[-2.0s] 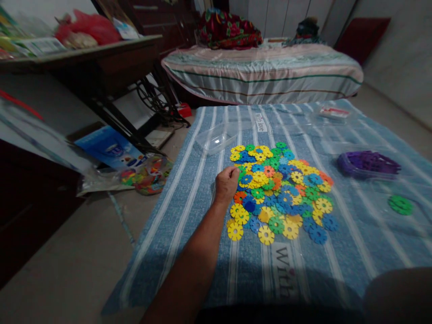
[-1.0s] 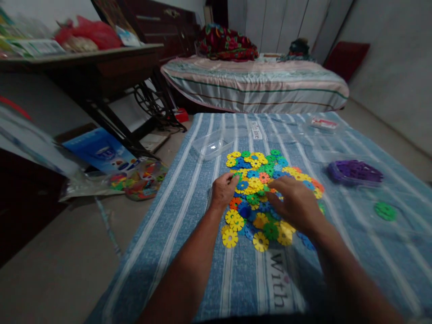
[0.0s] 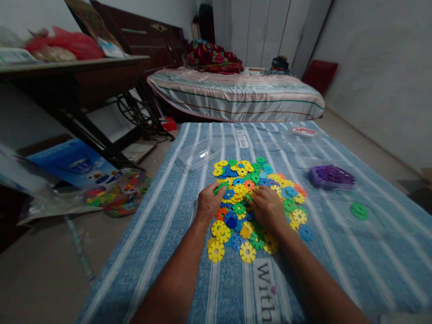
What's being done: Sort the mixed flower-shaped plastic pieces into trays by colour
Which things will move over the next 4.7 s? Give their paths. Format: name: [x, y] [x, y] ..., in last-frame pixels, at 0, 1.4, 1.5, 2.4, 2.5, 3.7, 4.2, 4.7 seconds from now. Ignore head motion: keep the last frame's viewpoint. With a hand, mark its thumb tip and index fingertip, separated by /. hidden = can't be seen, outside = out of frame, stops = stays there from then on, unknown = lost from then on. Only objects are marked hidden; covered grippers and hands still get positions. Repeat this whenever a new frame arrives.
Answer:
green flower piece: hidden hidden hidden [293, 191] [307, 190] [353, 209] stops
green flower piece: hidden [289, 205] [289, 205] [289, 205] [289, 205] [287, 204] [294, 204] [322, 207]
right hand: [251, 201]/[251, 203] [242, 214]/[241, 212] [239, 214]/[240, 210] [294, 198]/[292, 199] [314, 194]/[312, 195] [285, 206]/[288, 206] [300, 203]/[296, 206] [331, 200]/[327, 201]

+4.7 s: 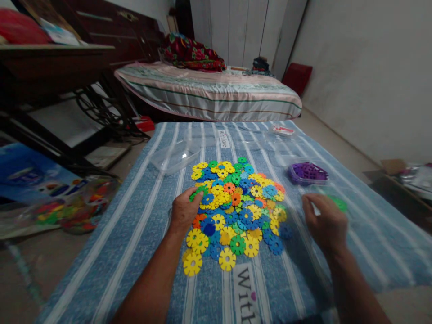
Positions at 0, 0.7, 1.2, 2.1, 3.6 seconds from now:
green flower piece: [299, 206] [340, 208] stops
right hand: [307, 200]/[303, 201] [258, 229]/[259, 218] [263, 228]/[263, 219] [272, 237]/[269, 230] [271, 222]/[267, 225]

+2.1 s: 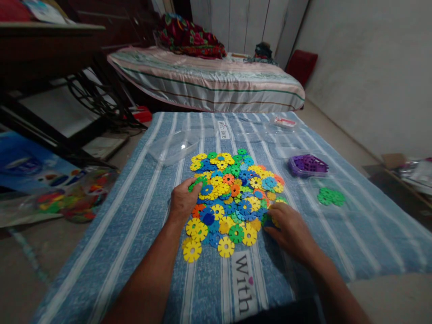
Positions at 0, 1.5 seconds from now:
right hand: [269, 226]/[267, 220] [269, 212]/[265, 216]

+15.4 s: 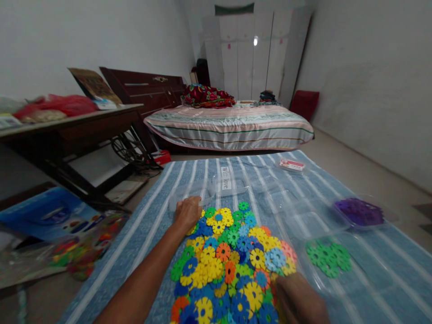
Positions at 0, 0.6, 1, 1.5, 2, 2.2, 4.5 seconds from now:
green flower piece: [182, 262] [182, 262] [179, 268] [178, 270] [177, 269] [176, 269] [174, 272]
left hand: [199, 207]/[201, 203] [190, 251]/[191, 245] [191, 255]/[192, 250] [191, 257]/[193, 253] stops
right hand: [281, 291]/[275, 292] [282, 289]/[280, 292] [275, 282]/[274, 288] [256, 275]/[258, 285] [220, 265]/[223, 268] [210, 285]/[212, 287] unknown

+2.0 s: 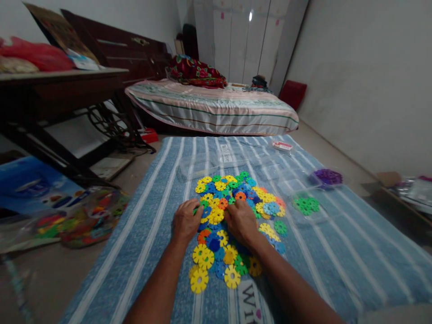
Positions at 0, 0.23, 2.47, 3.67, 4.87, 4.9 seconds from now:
small yellow flower piece: hidden hidden hidden [245, 224] [295, 185] [295, 185]
right hand: [227, 212]/[229, 214] [221, 224]/[222, 225] unknown

